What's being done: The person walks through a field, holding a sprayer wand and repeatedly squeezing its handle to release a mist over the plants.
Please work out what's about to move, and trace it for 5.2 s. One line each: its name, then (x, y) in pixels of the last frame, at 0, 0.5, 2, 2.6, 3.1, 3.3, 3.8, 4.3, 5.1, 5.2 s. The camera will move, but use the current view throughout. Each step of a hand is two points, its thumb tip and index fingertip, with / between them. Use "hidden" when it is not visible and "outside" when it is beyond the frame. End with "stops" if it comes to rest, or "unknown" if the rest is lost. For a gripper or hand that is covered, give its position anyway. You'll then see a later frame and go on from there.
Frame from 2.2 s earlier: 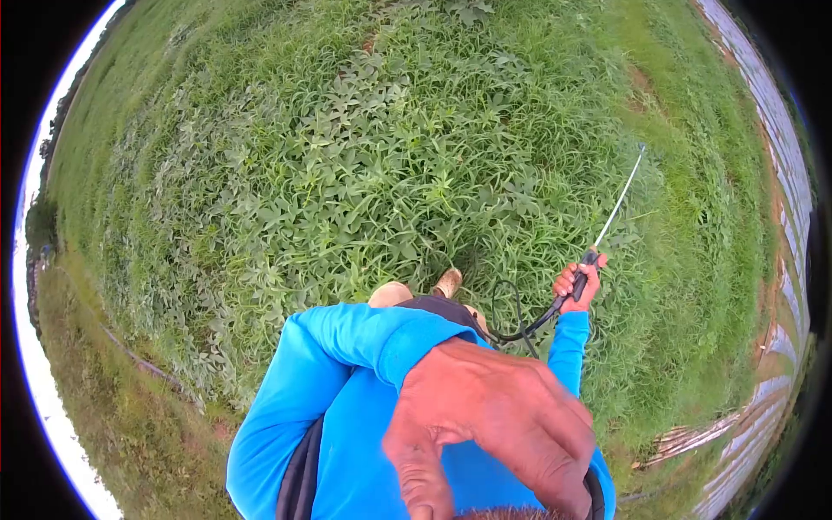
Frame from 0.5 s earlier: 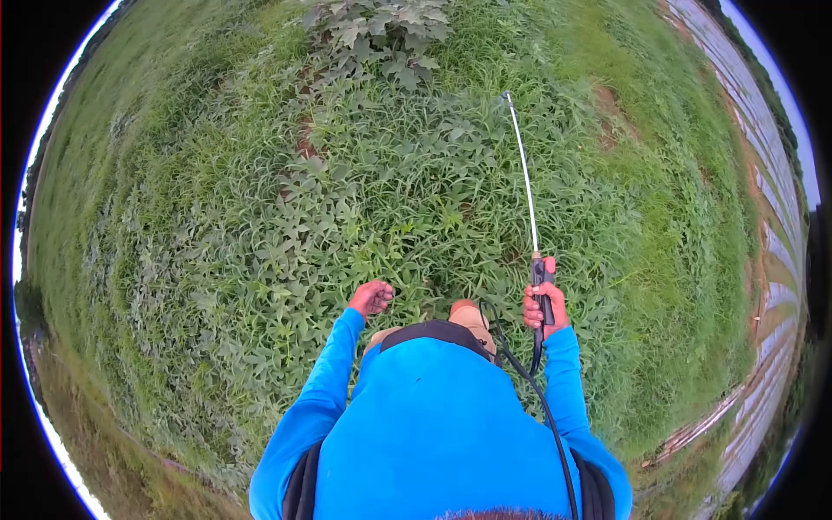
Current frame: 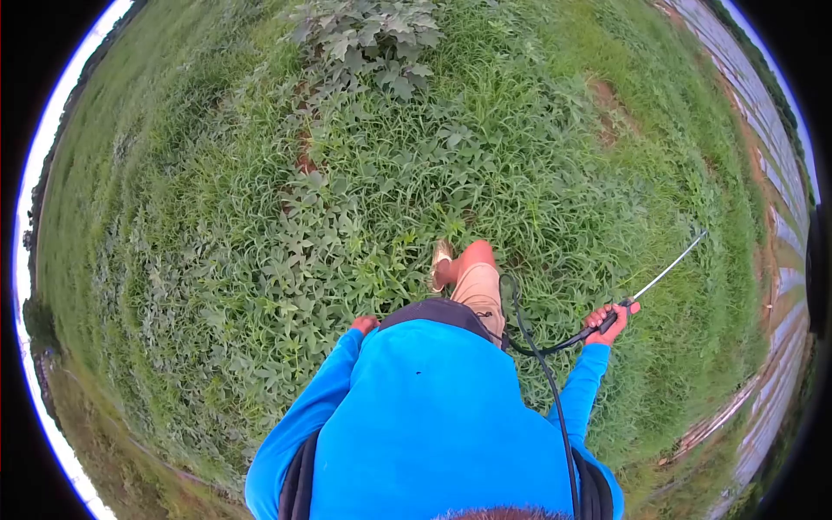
sprayer wand with black handle and metal lance: (642, 291) (611, 215) (429, 111) (296, 234) (307, 123) (337, 92) (421, 113) (473, 104) (436, 51) (433, 56)
left hand: (377, 324)/(378, 324) (373, 282)/(375, 285) (378, 251)/(381, 258) (381, 264)/(384, 272) (368, 241)/(373, 248) (369, 221)/(373, 228) (379, 235)/(382, 243) (394, 182)/(395, 192) (394, 144)/(393, 156) (391, 145)/(391, 157)
right hand: (618, 304)/(610, 309) (595, 228)/(587, 231) (452, 149)/(448, 156) (355, 234)/(359, 220) (348, 132)/(354, 128) (367, 107)/(376, 104) (455, 132)/(464, 127) (509, 124)/(515, 119) (451, 69)/(455, 69) (450, 71)/(455, 71)

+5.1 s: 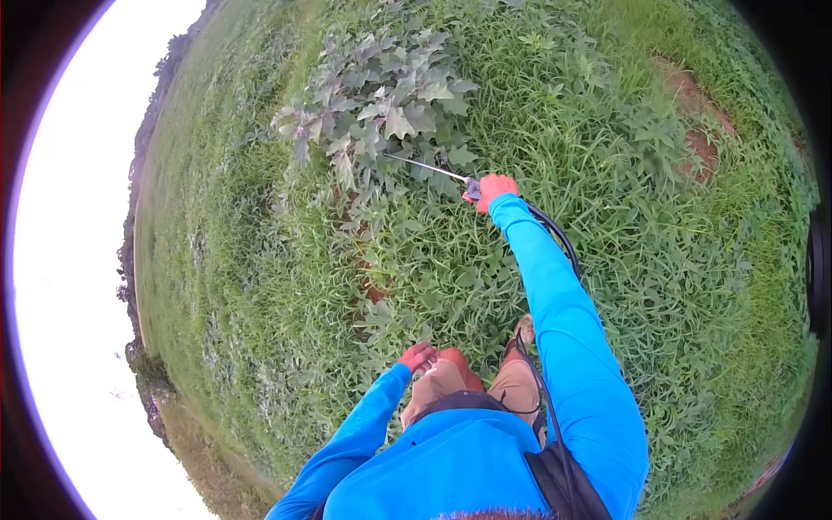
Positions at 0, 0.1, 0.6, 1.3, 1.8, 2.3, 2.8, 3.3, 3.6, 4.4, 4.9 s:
sprayer wand with black handle and metal lance: (455, 175) (453, 186) (554, 296) (374, 180) (355, 89) (365, 62) (252, 155) (297, 143) (443, 121) (634, 117) (398, 3)
left hand: (433, 349)/(437, 352) (430, 349)/(435, 352) (447, 349)/(452, 353) (431, 318)/(439, 319) (404, 369)/(410, 371) (395, 329)/(405, 332) (396, 342)/(405, 347) (409, 336)/(417, 339) (425, 338)/(429, 338) (425, 243)/(432, 248) (406, 203)/(412, 209)
right hand: (483, 203)/(490, 195) (483, 207)/(491, 199) (581, 362)/(588, 347) (439, 226)/(435, 244) (380, 101)/(381, 121) (383, 60)/(380, 74) (276, 153)/(284, 163) (330, 155)/(340, 167) (480, 177)/(487, 191) (645, 170)/(629, 182) (423, 14)/(420, 26)

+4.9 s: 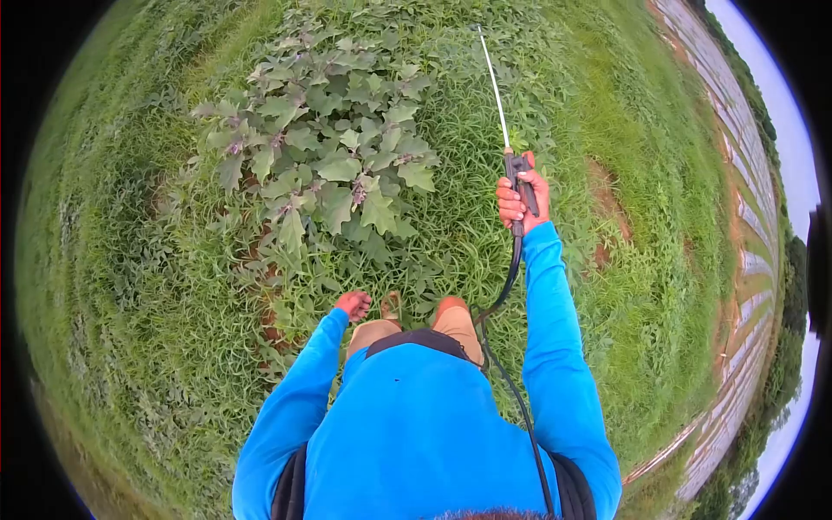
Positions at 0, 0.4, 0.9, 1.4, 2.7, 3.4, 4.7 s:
sprayer wand with black handle and metal lance: (504, 131) (376, 66) (445, 25) (588, 81) outside outside outside
left hand: (364, 295)/(368, 301) (408, 264)/(412, 274) (438, 156)/(439, 171) (462, 86)/(464, 98) (403, 56)/(407, 62) (412, 40)/(415, 45) (390, 24)/(392, 30)
right hand: (524, 174)/(513, 185) (405, 102)/(404, 117) (452, 57)/(457, 67) (589, 105)/(591, 115) outside outside outside

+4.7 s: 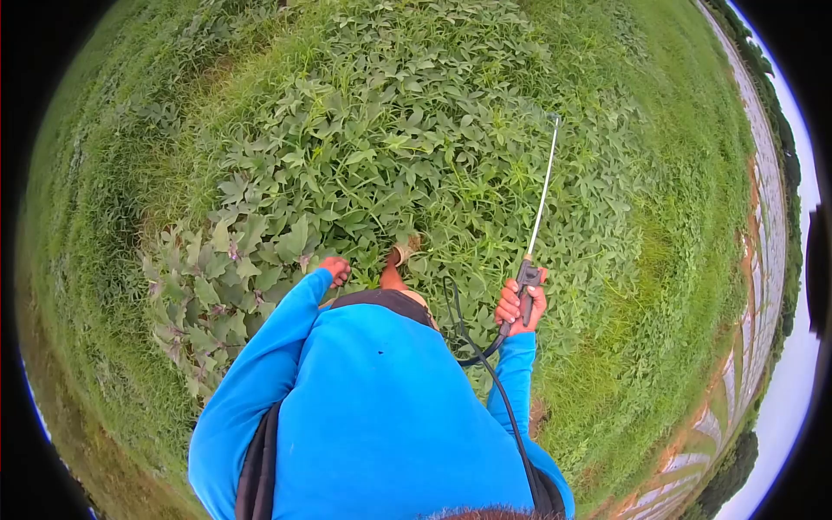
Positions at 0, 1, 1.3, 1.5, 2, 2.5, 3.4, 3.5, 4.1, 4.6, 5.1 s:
sprayer wand with black handle and metal lance: (534, 235) (455, 71) (542, 128) (589, 168) (647, 243) (599, 118) outside outside (561, 15) (647, 86) (651, 86)
left hand: (347, 263)/(348, 270) (333, 177)/(338, 187) (343, 162)/(348, 173) (355, 160)/(355, 168) (392, 142)/(391, 154) (422, 113)/(420, 124) (420, 67)/(419, 79) (421, 64)/(419, 76) (441, 71)/(440, 81) (450, 65)/(447, 74) (458, 48)/(457, 56)
right hand: (533, 287)/(519, 290) (464, 116)/(463, 126) (535, 169)/(534, 178) (572, 201)/(568, 209) (625, 248)/(619, 256) (595, 142)/(589, 143) outside outside (573, 38)/(571, 41) (644, 100)/(637, 101) (644, 88)/(637, 88)

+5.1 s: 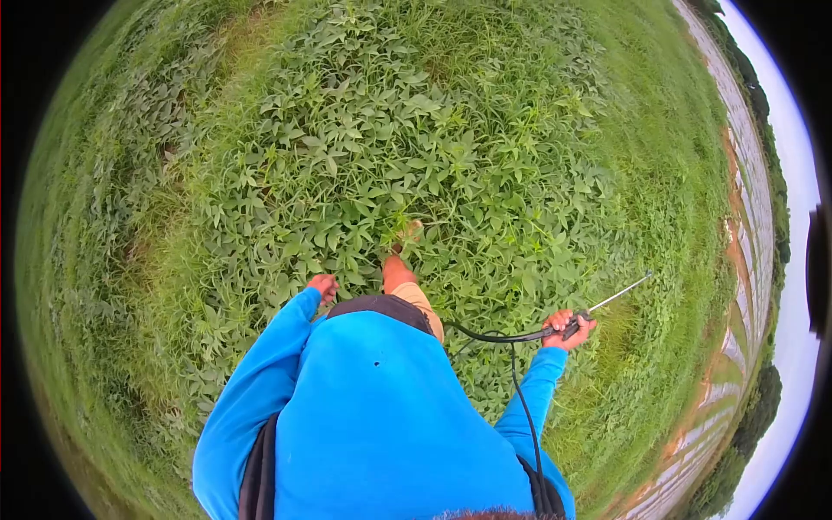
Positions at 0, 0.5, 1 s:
sprayer wand with black handle and metal lance: (597, 307) (523, 128) (384, 28)
left hand: (334, 274)/(336, 284) (350, 193)/(353, 206) (326, 186)/(328, 200)
right hand: (584, 317)/(572, 316) (532, 169)/(522, 175) (412, 67)/(411, 74)

